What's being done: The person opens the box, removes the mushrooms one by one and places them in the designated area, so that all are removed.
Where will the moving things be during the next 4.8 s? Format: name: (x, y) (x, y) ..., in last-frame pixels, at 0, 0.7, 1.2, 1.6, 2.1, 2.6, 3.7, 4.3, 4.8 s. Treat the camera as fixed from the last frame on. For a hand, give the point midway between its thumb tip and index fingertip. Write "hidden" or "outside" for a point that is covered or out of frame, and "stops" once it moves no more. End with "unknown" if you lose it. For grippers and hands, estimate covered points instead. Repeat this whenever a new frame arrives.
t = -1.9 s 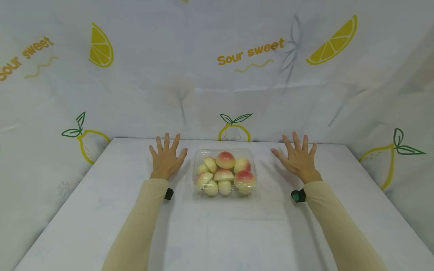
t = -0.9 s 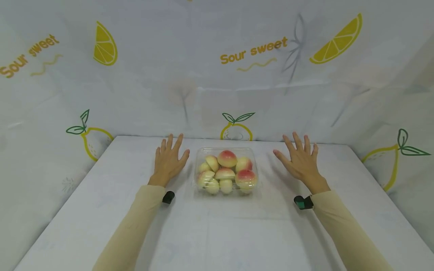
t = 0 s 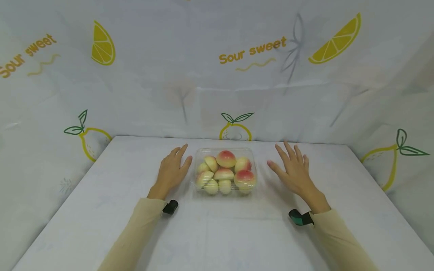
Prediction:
left hand: (193, 151) (199, 155) (200, 159) (199, 165) (198, 177) (198, 184) (200, 194) stops
right hand: (278, 154) (266, 167) (259, 176) (260, 183) (262, 190) (262, 193) stops

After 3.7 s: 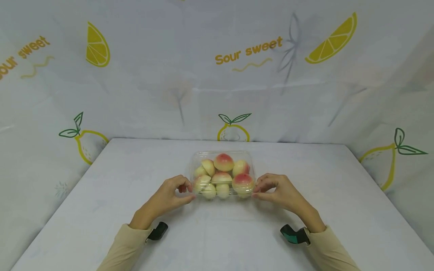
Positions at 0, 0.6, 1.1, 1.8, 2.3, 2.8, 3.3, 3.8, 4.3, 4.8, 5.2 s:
left hand: (197, 196) (197, 195) (196, 196) (197, 195) (197, 195) (197, 194) (197, 194) (195, 193) (196, 192) (197, 184) (196, 183)

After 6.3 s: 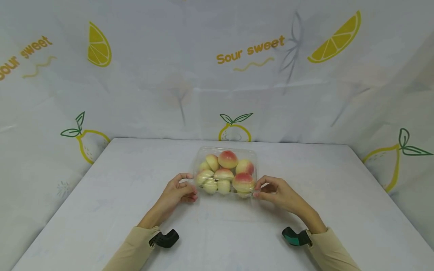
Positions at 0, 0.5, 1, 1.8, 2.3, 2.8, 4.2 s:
left hand: (199, 185) (197, 184) (195, 183) (196, 192) (195, 196) (195, 189) (195, 177)
right hand: (261, 195) (261, 195) (260, 194) (261, 196) (261, 199) (260, 198) (263, 173)

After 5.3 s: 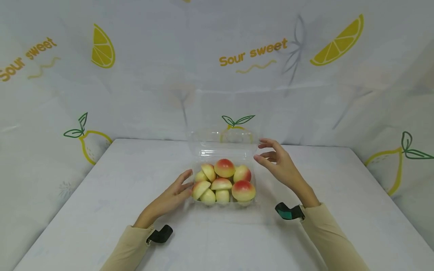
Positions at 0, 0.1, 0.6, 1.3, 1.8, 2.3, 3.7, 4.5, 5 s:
red-capped yellow toy mushroom: (243, 192) (243, 192) (243, 192) (243, 192) (243, 192) (243, 196) (245, 194) (249, 187) (256, 183)
right hand: (262, 149) (262, 149) (258, 155) (256, 176) (251, 187) (247, 195) (247, 193) (252, 185) (259, 179)

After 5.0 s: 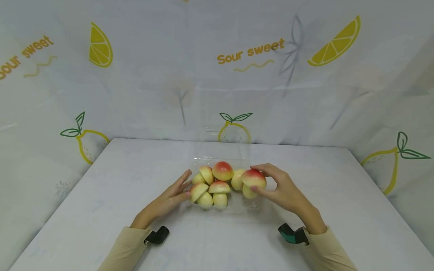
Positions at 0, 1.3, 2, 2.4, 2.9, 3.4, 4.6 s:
red-capped yellow toy mushroom: (253, 182) (260, 177) (262, 175) (271, 172) (280, 168) (285, 164) (289, 164)
right hand: (256, 179) (264, 170) (266, 170) (274, 168) (285, 164) (291, 160) (294, 159)

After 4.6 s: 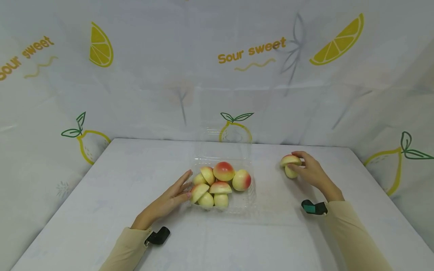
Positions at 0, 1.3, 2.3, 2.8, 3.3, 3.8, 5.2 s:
red-capped yellow toy mushroom: (291, 165) (302, 169) stops
right hand: (295, 159) (288, 159) (268, 171) (254, 179) (246, 183) (242, 182) (246, 187)

